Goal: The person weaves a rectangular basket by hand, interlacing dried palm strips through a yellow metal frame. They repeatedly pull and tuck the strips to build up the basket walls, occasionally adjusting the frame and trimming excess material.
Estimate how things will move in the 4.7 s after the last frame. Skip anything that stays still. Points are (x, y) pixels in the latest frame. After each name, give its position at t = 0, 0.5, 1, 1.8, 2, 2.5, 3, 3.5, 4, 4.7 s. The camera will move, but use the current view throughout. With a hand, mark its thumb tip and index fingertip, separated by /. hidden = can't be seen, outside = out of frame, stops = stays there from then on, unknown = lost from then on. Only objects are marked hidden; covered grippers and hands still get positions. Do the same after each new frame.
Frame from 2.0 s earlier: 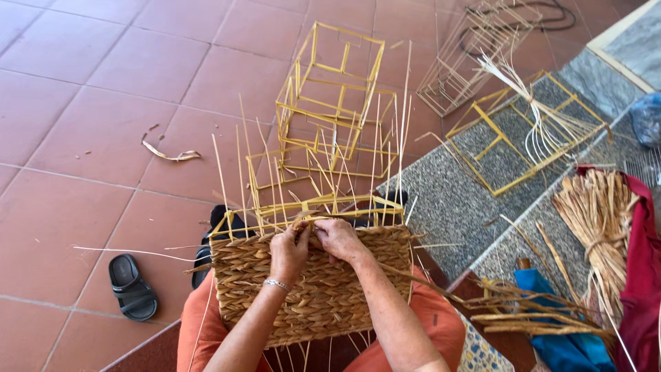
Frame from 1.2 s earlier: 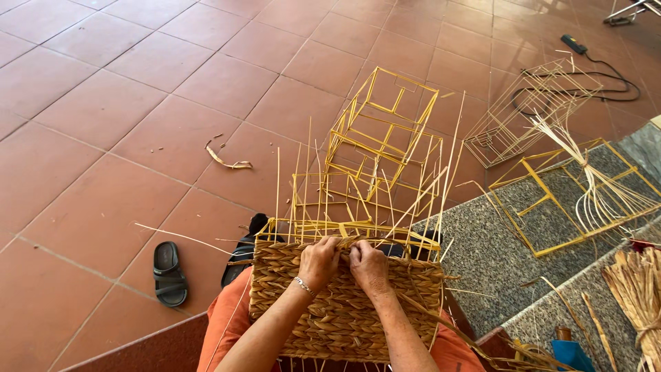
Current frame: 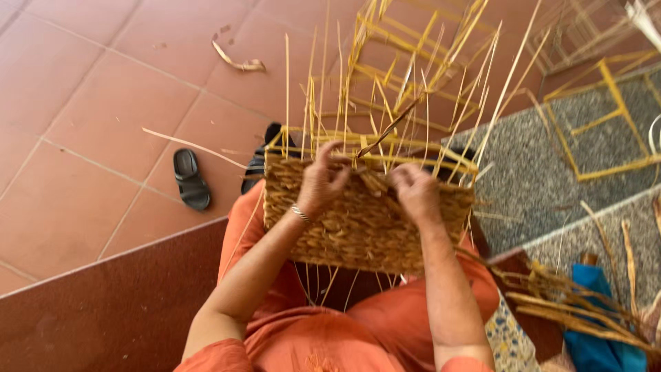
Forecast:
woven rectangular basket on yellow metal frame: (369, 205) (365, 209) (366, 210) (340, 215) (334, 209) (334, 209) (372, 218) (366, 207) stops
long dried palm strip: hidden hidden hidden (623, 358) (623, 358) (601, 352) (530, 262) (471, 212) (469, 208) (464, 210)
left hand: (348, 168)/(342, 140) (280, 167)/(262, 160) (280, 163)/(282, 155) (259, 182)/(260, 177) (252, 182)/(254, 180) (253, 180)/(255, 178) (310, 206)/(320, 199) (365, 204)/(376, 187) (362, 202)/(377, 186) (361, 196)/(369, 185)
right hand: (391, 170)/(392, 168) (457, 189)/(448, 193) (484, 194)/(470, 196) (563, 243)/(557, 235) (541, 297)/(543, 295) (510, 318)/(517, 315) (454, 229)/(457, 223) (407, 185)/(412, 184) (399, 177)/(406, 176) (374, 181)/(379, 178)

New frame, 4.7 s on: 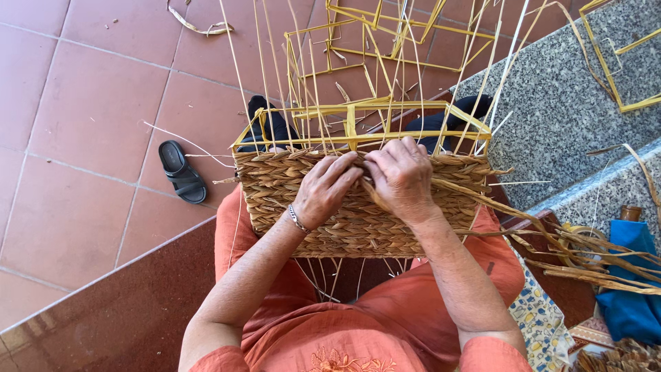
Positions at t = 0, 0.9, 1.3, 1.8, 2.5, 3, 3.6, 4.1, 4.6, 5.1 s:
long dried palm strip: (475, 195) (499, 172) (499, 162) (472, 195) (483, 193) (482, 194) (486, 176) (506, 187) (483, 173) (516, 170)
left hand: (352, 180)/(359, 167) (371, 166)/(377, 145) (386, 173)/(376, 159) (374, 163)/(369, 154) (373, 150)/(362, 109) (383, 152)/(389, 149) (397, 166)/(392, 155) (384, 168)/(381, 164) (390, 146)/(385, 135) (392, 145)/(392, 136)
right hand: (365, 161)/(370, 157) (409, 142)/(414, 142) (404, 144)/(419, 141) (415, 161)/(424, 153) (400, 168)/(416, 165) (434, 180)/(443, 174) (436, 143)/(449, 140) (400, 153)/(425, 150) (442, 164)/(463, 163) (398, 198)/(412, 186)

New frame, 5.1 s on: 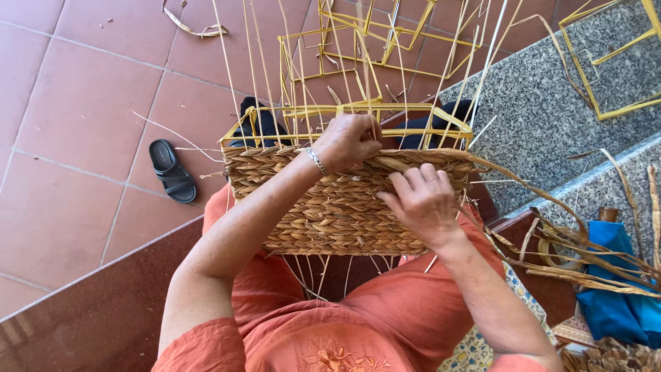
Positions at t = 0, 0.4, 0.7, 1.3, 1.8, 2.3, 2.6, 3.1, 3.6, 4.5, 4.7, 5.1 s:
long dried palm strip: (493, 166) (497, 170) (498, 171) (497, 174) (496, 176) (506, 189) (495, 193) (496, 195) (497, 196) (507, 191) (499, 180) (494, 174)
long dried palm strip: hidden hidden hidden hidden (602, 298) (602, 298) (602, 298) (614, 310) (608, 308) (612, 302) (545, 276) (472, 181)
left hand: (379, 144)/(379, 136) (367, 169)/(377, 144) (383, 165)/(379, 151) (370, 157)/(367, 152) (371, 148)/(362, 105) (368, 153)/(360, 120) (362, 155)/(358, 145) (358, 163)/(356, 153) (356, 167)/(356, 159) (368, 162)/(366, 152) (367, 161)/(366, 154) (362, 179)/(366, 173)
right hand: (384, 195)/(397, 184) (386, 159)/(389, 155) (395, 154)/(400, 152) (386, 155)/(400, 157) (410, 183)/(416, 178) (429, 244)/(431, 234) (481, 310)/(472, 312) (496, 248)/(501, 249) (500, 280)/(517, 270) (524, 251)/(531, 250) (472, 205)/(477, 203) (378, 162)/(389, 155)

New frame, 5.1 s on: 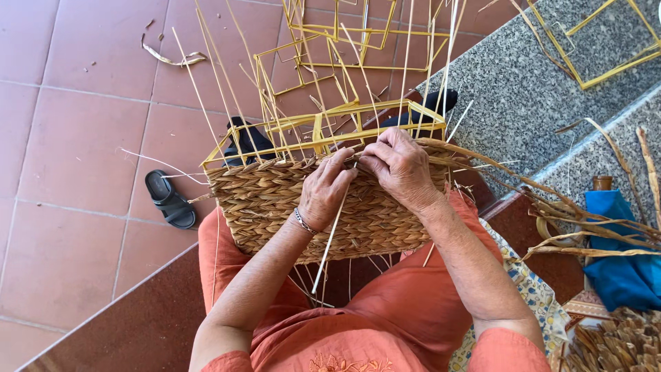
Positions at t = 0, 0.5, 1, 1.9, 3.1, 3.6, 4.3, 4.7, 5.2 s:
long dried palm strip: (475, 155) (477, 152) (493, 165) hidden hidden hidden hidden hidden hidden
long dried palm strip: (454, 165) (447, 159) (477, 167) (493, 180) (522, 179) hidden hidden hidden hidden
left hand: (348, 178)/(350, 172) (355, 147)/(348, 124) (369, 145)/(381, 136) (371, 162)/(369, 155) (385, 162)/(396, 141) (407, 147)/(398, 143) (389, 142)/(380, 117) (395, 140)/(382, 113) (403, 139)/(415, 128)
right hand: (360, 160)/(369, 152) (376, 181)/(394, 169) (410, 162)/(411, 152) (391, 145)/(402, 141) (432, 157)/(441, 152) (436, 143)/(441, 142) (418, 150)/(432, 141) (429, 169)/(438, 164) (433, 165)/(436, 162)

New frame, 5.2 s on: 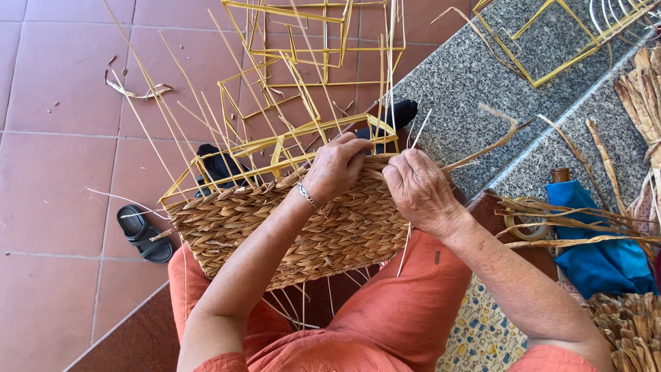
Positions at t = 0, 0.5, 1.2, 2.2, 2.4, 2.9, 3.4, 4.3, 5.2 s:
left hand: (362, 153)/(371, 142) (374, 176)/(368, 165) (358, 174)/(363, 167) (375, 154)/(384, 140) (376, 177)/(385, 149) (381, 154)/(380, 142) (376, 148)/(371, 142) (394, 160)/(391, 153) (388, 146)/(377, 137)
right hand: (390, 176)/(392, 173) (392, 140)/(394, 136) (380, 152)/(402, 144) (409, 178)/(419, 166) (406, 151)/(408, 142) (405, 141)/(411, 137) (395, 158)/(409, 154) (441, 141)/(448, 133) (406, 153)/(417, 148)

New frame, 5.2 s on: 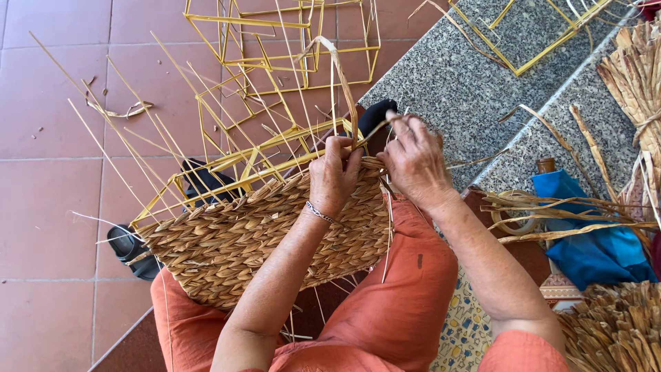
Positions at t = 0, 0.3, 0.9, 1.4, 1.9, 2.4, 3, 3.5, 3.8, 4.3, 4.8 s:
woven rectangular basket on yellow metal frame: (263, 222) (265, 221) (265, 218) (267, 221) (280, 217) (263, 224) (263, 226) (263, 223) stops
left hand: (360, 150)/(348, 141) (361, 149)/(356, 152) (360, 173)/(357, 170) (330, 257)/(337, 241) (327, 267)/(333, 255) (325, 233)/(327, 211) (321, 164)/(343, 164) (320, 164)/(342, 163) (323, 173)/(345, 170) (326, 173)/(345, 168) (320, 173)/(341, 169)
right hand: (380, 155)/(391, 149) (377, 148)/(374, 142) (363, 150)/(351, 143) (403, 134)/(396, 121) (441, 96)/(431, 99) (453, 90)/(433, 103) (384, 167)/(392, 160) (384, 153)/(389, 150) (374, 143)/(376, 138) (373, 138)/(381, 135) (385, 134)/(386, 133)

